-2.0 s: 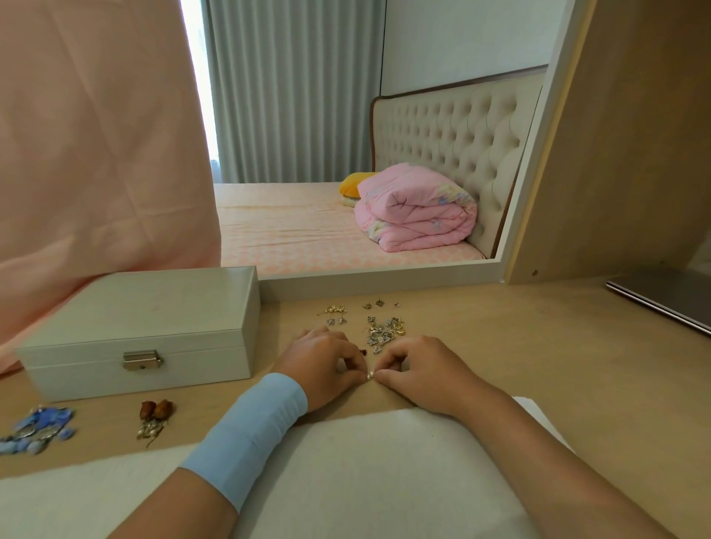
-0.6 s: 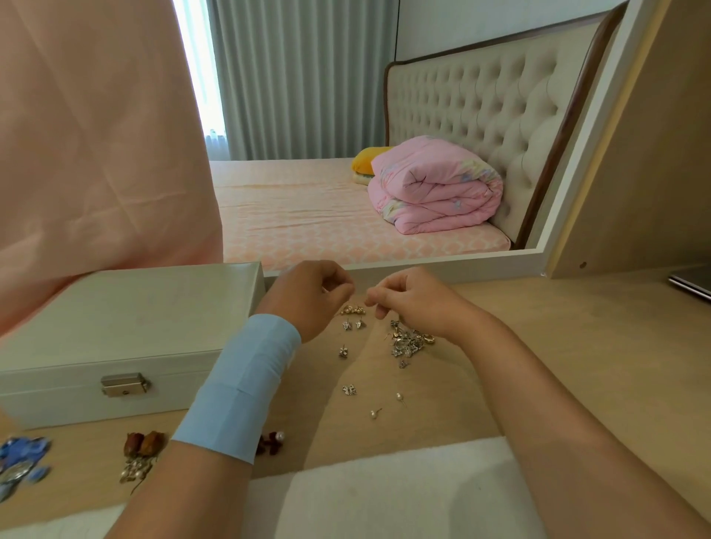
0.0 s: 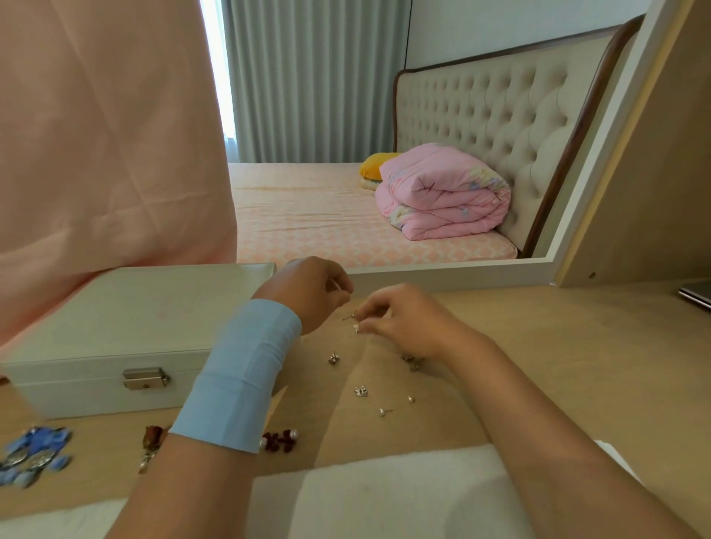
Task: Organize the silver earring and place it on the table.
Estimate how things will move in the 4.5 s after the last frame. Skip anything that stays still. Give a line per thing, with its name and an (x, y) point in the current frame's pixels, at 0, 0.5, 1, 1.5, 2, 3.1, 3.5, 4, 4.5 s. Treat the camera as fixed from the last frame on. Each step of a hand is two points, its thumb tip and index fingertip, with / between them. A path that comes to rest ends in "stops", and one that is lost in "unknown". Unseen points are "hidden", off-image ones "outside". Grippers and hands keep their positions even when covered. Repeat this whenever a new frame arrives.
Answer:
dark silver cluster earring: hidden hidden (396, 302) (373, 290) (333, 358) hidden hidden hidden (345, 353)
left hand: (345, 288)/(351, 290) (376, 344)/(383, 350) (375, 308)/(384, 303) (376, 291)/(372, 287) (321, 283)/(331, 283) (355, 336)/(362, 328) (347, 341)/(352, 338) (410, 317)/(407, 300) (394, 301)/(390, 308)
right hand: (359, 326)/(354, 322) (413, 319)/(406, 314) (397, 296)/(393, 299) (374, 280)/(379, 281) (332, 347)/(328, 343) (413, 344)/(403, 341) (417, 366)/(409, 355) (405, 313)/(404, 306) (394, 294)/(398, 288)

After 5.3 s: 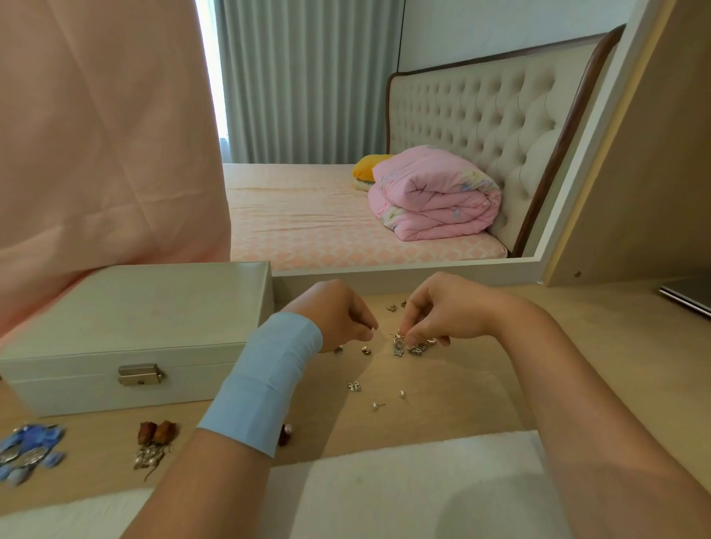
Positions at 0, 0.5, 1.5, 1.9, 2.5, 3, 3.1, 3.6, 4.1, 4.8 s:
silver drop earring: (399, 347) (414, 357) (446, 377) stops
left hand: (372, 331)/(379, 327) (393, 368)/(403, 367) (396, 377)/(402, 374) (386, 370)/(390, 371) (389, 373)/(390, 367) (382, 330)/(388, 319) (391, 331)/(396, 316) (401, 298)/(396, 291) (367, 295)/(363, 292) (380, 296)/(384, 298)
right hand: (407, 344)/(405, 338) (442, 384)/(436, 371) (434, 357)/(432, 354) (406, 347)/(405, 343) (396, 367)/(396, 357) (396, 346)/(387, 342) (397, 333)/(391, 329) (400, 293)/(401, 290) (363, 329)/(374, 307) (403, 344)/(398, 332)

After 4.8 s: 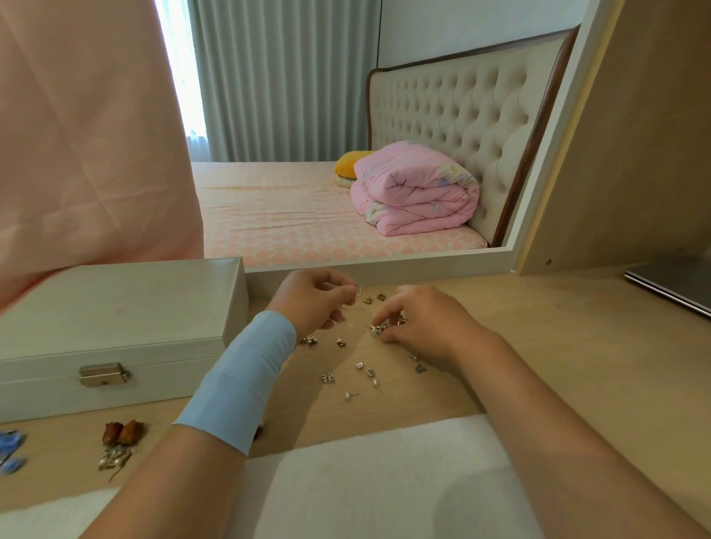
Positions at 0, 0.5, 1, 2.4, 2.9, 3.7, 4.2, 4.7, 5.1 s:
small silver stud earring: hidden (414, 304) hidden hidden hidden (434, 323) stops
left hand: (352, 288)/(356, 290) (359, 298)/(358, 301) (380, 329)/(384, 330) (391, 337)/(395, 336) (350, 279)/(354, 275) (272, 328)/(280, 342) (206, 375)/(239, 373) (254, 375)/(274, 379) (254, 397)/(260, 407)
right hand: (377, 335)/(372, 323) (416, 297)/(419, 298) (403, 314)/(397, 311) (409, 323)/(403, 307) (366, 279)/(366, 255) (279, 335)/(273, 303) (276, 396)/(252, 364) (248, 393)/(252, 382) (261, 426)/(264, 413)

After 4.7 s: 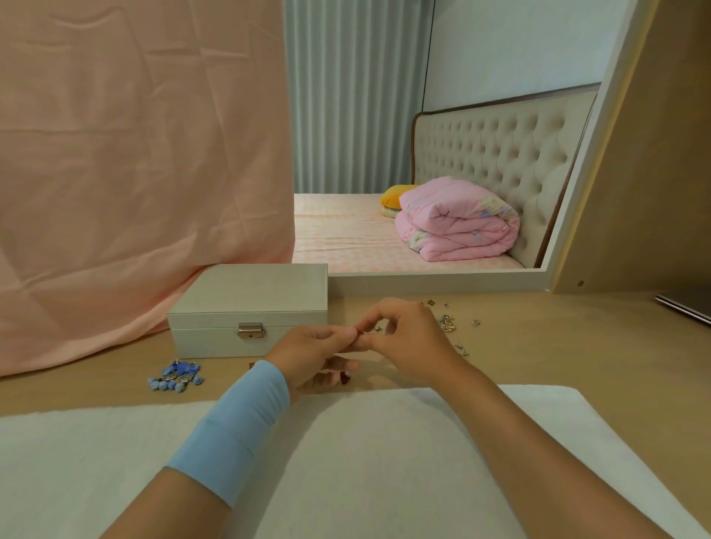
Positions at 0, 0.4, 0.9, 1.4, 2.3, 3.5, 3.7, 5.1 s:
square silver earring: hidden (357, 362) (379, 385) stops
left hand: (356, 329)/(366, 336) (350, 350)/(353, 357) (371, 346)/(381, 336) (431, 311)/(439, 306) (445, 325)/(444, 323) (440, 273)/(438, 276) (444, 273)/(443, 276) (428, 276)/(437, 274)
right hand: (351, 342)/(356, 333) (356, 367)/(358, 359) (400, 340)/(396, 342) (451, 326)/(445, 318) (452, 330)/(446, 322) (449, 282)/(446, 273) (448, 281)/(443, 276) (463, 279)/(462, 280)

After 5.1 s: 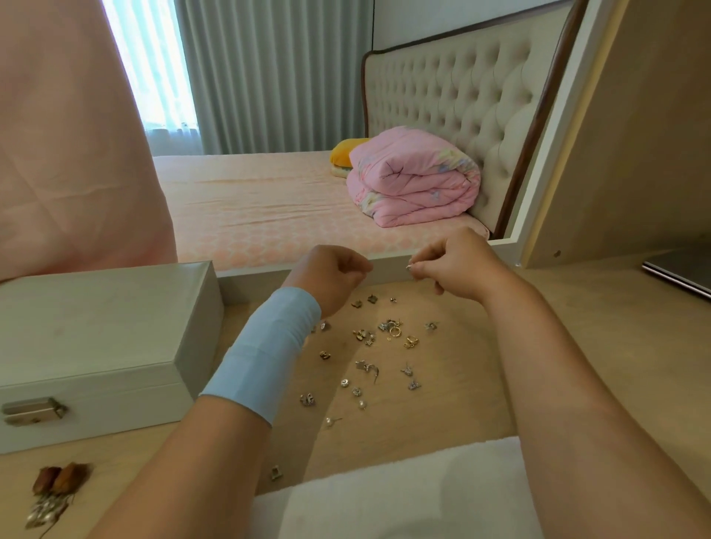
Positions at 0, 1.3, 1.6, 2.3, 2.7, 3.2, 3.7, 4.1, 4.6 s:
left hand: (361, 269)/(374, 265) (385, 303)/(391, 300) (393, 310)/(390, 301) (353, 269)/(358, 265) (371, 278)/(368, 273) (371, 277)/(364, 271) (362, 289)/(360, 283) (346, 322)/(344, 322) (349, 316)/(345, 321)
right hand: (411, 268)/(409, 270) (389, 331)/(394, 328) (393, 313)/(394, 314) (418, 350)/(400, 338) (401, 352)/(401, 339) (372, 266)/(373, 267) (361, 287)/(359, 296) (353, 316)/(352, 319) (362, 316)/(358, 314)

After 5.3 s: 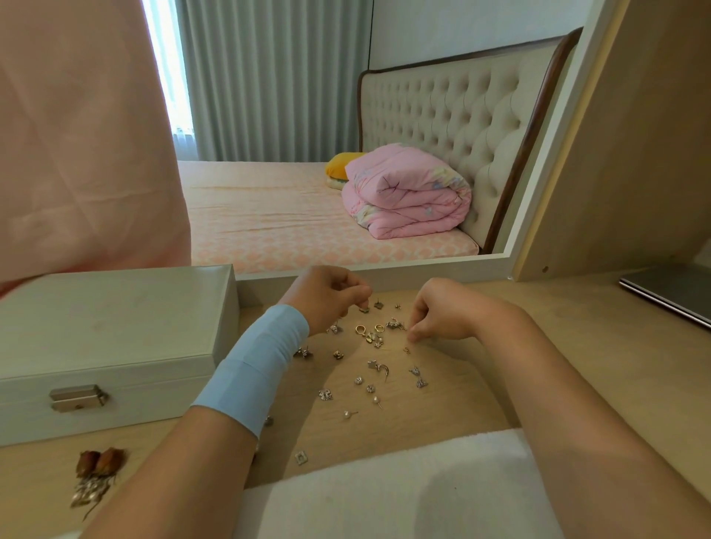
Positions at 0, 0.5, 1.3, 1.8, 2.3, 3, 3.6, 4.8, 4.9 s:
round silver stud earring: hidden hidden hidden hidden hidden (360, 316) (300, 364) (268, 421) (268, 421)
left hand: (370, 288)/(370, 297) (392, 293)/(394, 297) (383, 343)/(386, 338) (366, 332)/(368, 329) (375, 347)/(377, 340) (355, 319)/(349, 321) (289, 391)/(297, 393) (369, 268)/(361, 272) (373, 270)/(364, 273)
right hand: (409, 342)/(414, 339) (407, 313)/(402, 296) (438, 350)/(431, 347) (393, 320)/(382, 322) (390, 340)/(386, 335) (369, 313)/(358, 311) (323, 354)/(307, 363) (371, 255)/(370, 254) (392, 260)/(388, 257)

